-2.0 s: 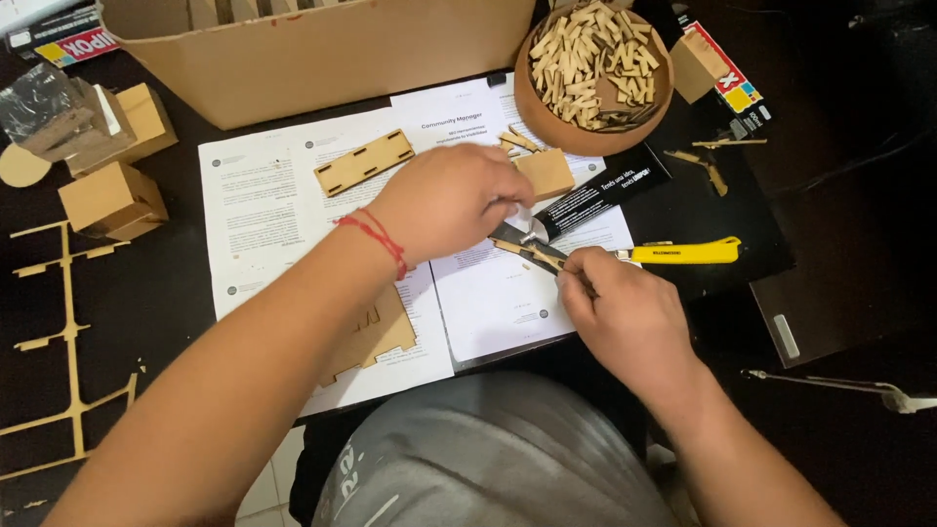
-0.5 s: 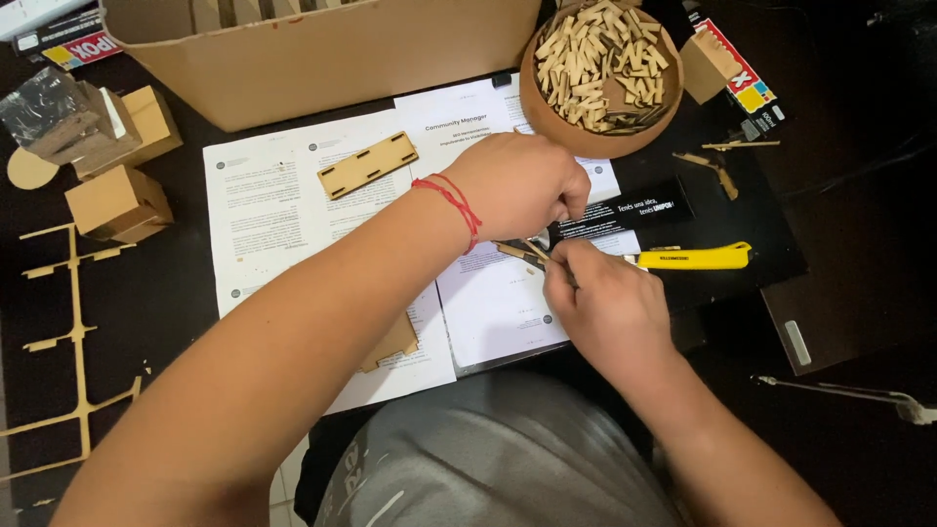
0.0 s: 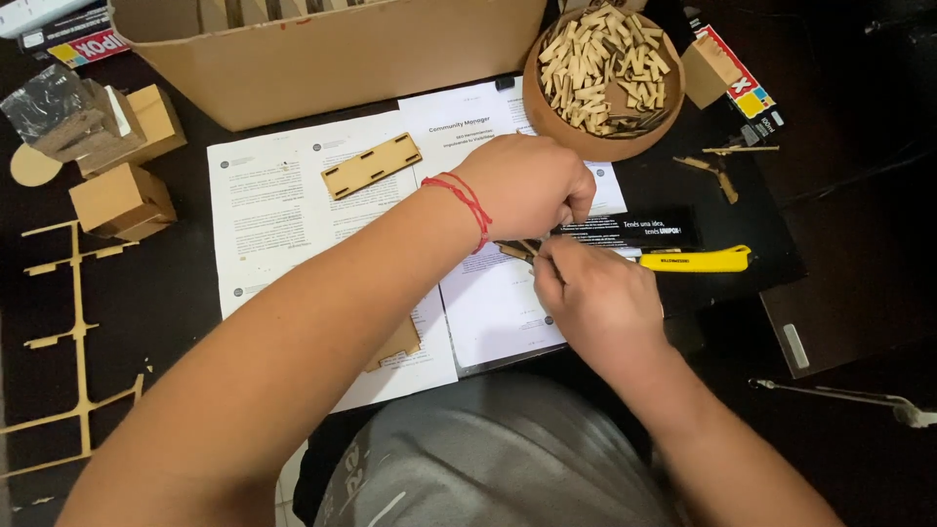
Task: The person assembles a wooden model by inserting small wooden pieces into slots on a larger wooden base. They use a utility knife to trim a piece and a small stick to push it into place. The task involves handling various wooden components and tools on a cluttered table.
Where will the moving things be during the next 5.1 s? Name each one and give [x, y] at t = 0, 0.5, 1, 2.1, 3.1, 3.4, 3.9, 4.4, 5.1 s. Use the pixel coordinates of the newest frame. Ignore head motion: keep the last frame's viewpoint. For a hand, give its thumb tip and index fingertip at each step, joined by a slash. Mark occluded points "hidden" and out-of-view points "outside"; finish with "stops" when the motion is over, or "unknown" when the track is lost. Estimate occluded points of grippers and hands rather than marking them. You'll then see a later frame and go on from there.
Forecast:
thin wooden stick: [530, 249] [527, 274] [555, 303] [502, 316] [431, 365] [431, 360] [418, 368] [416, 367] [424, 373]
small wooden number 6: hidden hidden [400, 244] hidden [375, 367] [367, 362] [381, 372] [383, 372] [389, 381]
left hand: [564, 219]/[572, 226] [565, 215]/[575, 224] [456, 187]/[457, 190] [372, 232]/[385, 235] [379, 375]/[393, 337] [368, 372]/[378, 333] [389, 381]/[391, 349] [388, 384]/[389, 345] [393, 391]/[393, 355]
right hand: [546, 259]/[553, 258] [552, 285]/[547, 287] [588, 309]/[593, 316] [515, 333]/[509, 321] [446, 387]/[433, 386] [450, 377]/[436, 371] [456, 371]/[437, 363] [459, 369]/[436, 360] [467, 372]/[445, 361]

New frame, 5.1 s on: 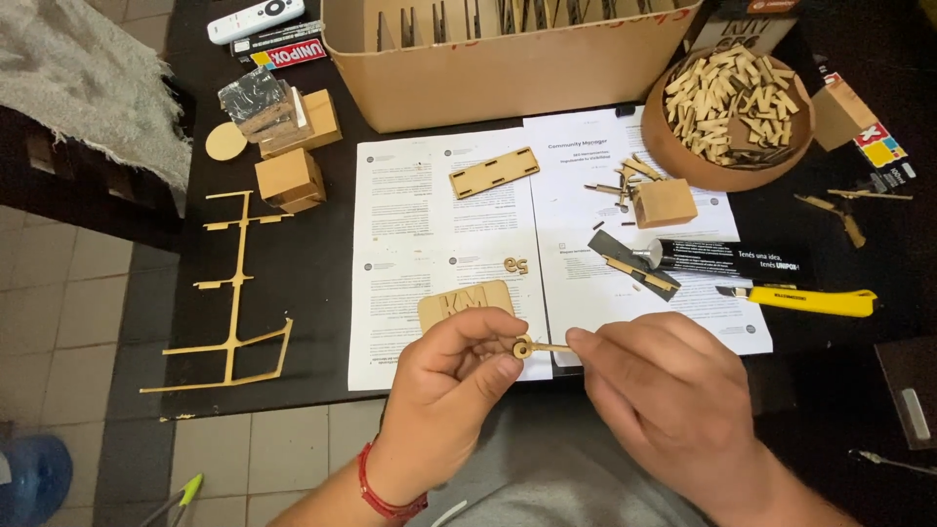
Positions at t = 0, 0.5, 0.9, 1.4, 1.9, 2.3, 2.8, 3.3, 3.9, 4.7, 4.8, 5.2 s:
thin wooden stick: [552, 347] [554, 354] [558, 353] [559, 359] [560, 358] [556, 358] [551, 363] [552, 373] [564, 362] [556, 361] [554, 361] [558, 370]
small wooden number 6: [523, 347] [523, 352] [525, 357] [532, 357] [532, 360] [531, 363] [530, 363] [529, 364] [520, 362] [534, 377] stops
left hand: [518, 360]/[521, 329] [519, 365]/[524, 334] [519, 368]/[524, 337] [525, 370]/[530, 338] [529, 369]/[536, 343] [527, 373]/[532, 345] [527, 377]/[527, 344] [525, 377]/[526, 348] [517, 373]/[521, 345] [529, 390]/[512, 315] [531, 392]/[512, 311] [529, 398]/[507, 300]
right hand: [591, 354]/[576, 337] [590, 362]/[579, 344] [598, 359]/[586, 347] [594, 360]/[581, 348] [599, 364]/[586, 348] [592, 365]/[578, 345] [585, 371]/[571, 352] [590, 374]/[570, 359] [603, 367]/[589, 351] [599, 361]/[581, 351] [595, 358]/[577, 347] [603, 364]/[584, 354]

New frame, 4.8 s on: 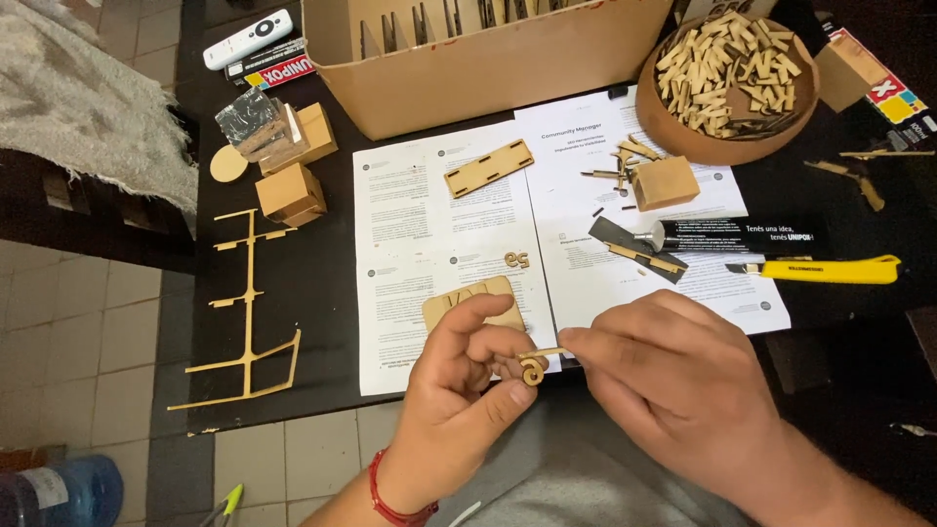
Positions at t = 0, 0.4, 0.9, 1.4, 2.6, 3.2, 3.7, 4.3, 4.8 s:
thin wooden stick: [546, 353] [552, 362] [564, 357] [554, 365] [557, 362] [577, 368] [564, 380] [496, 305] [493, 312]
small wooden number 6: [531, 370] [530, 376] [528, 377] [536, 387] [527, 379] [524, 381] [499, 387] [458, 341] [457, 336]
left hand: [527, 386]/[504, 305] [524, 391]/[498, 295] [523, 389]/[494, 292] [529, 400]/[504, 307] [519, 389]/[478, 306] [514, 393]/[470, 296] [497, 398]/[468, 363] [459, 352]/[456, 338] [457, 336]/[462, 327]
right hand: [589, 347]/[568, 337] [597, 352]/[576, 343] [604, 344]/[585, 338] [601, 354]/[581, 356] [600, 357]/[576, 342] [608, 355]/[591, 344] [588, 371]/[569, 356] [515, 304]/[505, 311] [515, 298]/[496, 309]

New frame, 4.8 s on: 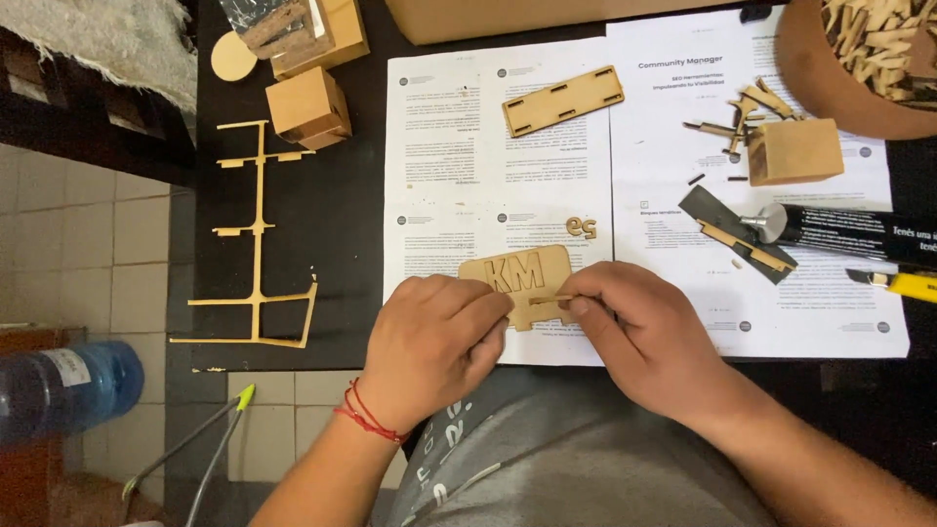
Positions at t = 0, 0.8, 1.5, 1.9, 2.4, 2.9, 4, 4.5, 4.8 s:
thin wooden stick: [552, 299] [550, 302] [549, 311] [553, 315] [522, 365] [521, 367] hidden hidden hidden
small wooden number 6: [502, 318] [500, 309] hidden hidden [493, 293] [497, 307] hidden hidden hidden
wooden KM plaque: [517, 287] [512, 282] [509, 274] [503, 270] [506, 270] [505, 271] [512, 259] [499, 249] [511, 259]
left hand: [501, 317]/[508, 306] [478, 312]/[496, 300] [485, 306]/[502, 286] [480, 298]/[497, 280] [477, 309]/[487, 294] [477, 302]/[486, 290] [473, 293]/[481, 300] [482, 267]/[471, 293] [488, 284]/[487, 294]
right hand: [584, 286]/[556, 294] [578, 305]/[564, 300] [574, 308]/[561, 301] [576, 307]/[561, 304] [545, 329]/[539, 348] [547, 329]/[536, 349] unknown

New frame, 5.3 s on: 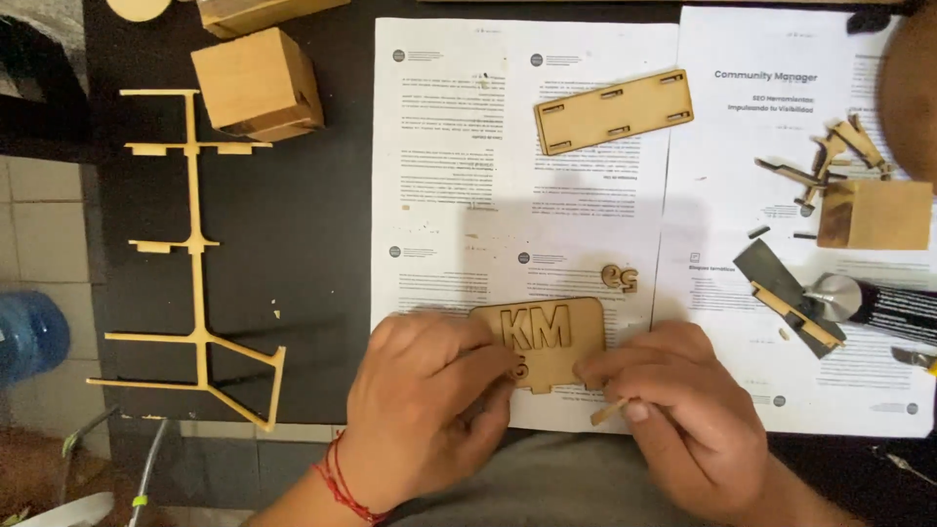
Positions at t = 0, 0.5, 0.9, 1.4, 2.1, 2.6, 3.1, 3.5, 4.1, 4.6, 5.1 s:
thin wooden stick: [611, 410] [596, 406] [596, 406] [595, 408] [598, 407] [602, 408] [600, 408] [598, 406] [623, 412] [733, 365] [758, 386]
small wooden number 6: [520, 369] hidden hidden hidden [523, 371] [519, 370] [521, 368] [519, 367] [521, 372] [539, 387] [558, 402]
wooden KM plaque: [542, 343] [543, 342] [541, 342] [542, 343] [539, 344] [539, 347] [540, 347] [537, 344] [540, 348] [656, 428] [656, 428]
left hand: [502, 379]/[516, 361] [518, 373]/[522, 365] [519, 372]/[521, 365] [522, 371]/[521, 364] [506, 379]/[514, 361] [498, 382]/[509, 373] [512, 377]/[516, 369] [477, 381]/[507, 360] [506, 388]/[515, 368] [607, 331]/[611, 316] [625, 280]/[617, 292]
right hand: [636, 399]/[611, 396] [622, 397]/[600, 393] [622, 394]/[602, 393] [620, 394]/[598, 391] [622, 394]/[600, 393] [627, 398]/[604, 394] [625, 397]/[603, 394] [623, 397]/[602, 391] [650, 403]/[622, 402] [747, 387]/[741, 386] [779, 414]/[747, 405]

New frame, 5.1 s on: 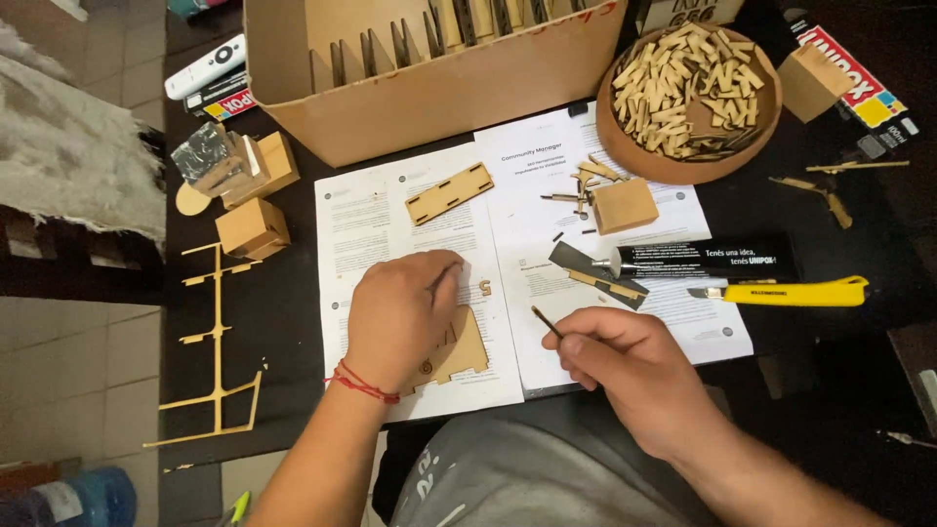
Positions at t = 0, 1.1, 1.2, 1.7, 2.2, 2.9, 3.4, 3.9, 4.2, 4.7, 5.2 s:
thin wooden stick: [548, 324] [548, 316] [542, 316] [543, 328] [513, 364] [493, 389] [488, 404] [487, 409] [484, 416] [490, 423] [492, 430]
small wooden number 5: [485, 287] [490, 295] [497, 305] [486, 325] [474, 347] [476, 374] [476, 375] [477, 378] [480, 381] [482, 393] [483, 403]
left hand: [445, 276]/[450, 288] [479, 309]/[482, 294] [485, 326]/[484, 307] [472, 380]/[486, 354] [469, 375]/[460, 347] [469, 406]/[464, 369] [473, 405]/[463, 371] [474, 406]/[460, 372] [473, 407]/[464, 374] [473, 414]/[465, 385] [473, 420]/[465, 395]
right hand: [566, 339]/[548, 340] [558, 328]/[529, 320] [551, 330]/[522, 323] [553, 348]/[535, 351] [528, 378]/[514, 373] [522, 398]/[504, 382] [519, 417]/[502, 403] [518, 423]/[504, 413] [514, 429]/[501, 422] [524, 429]/[518, 431] [524, 432]/[517, 433]

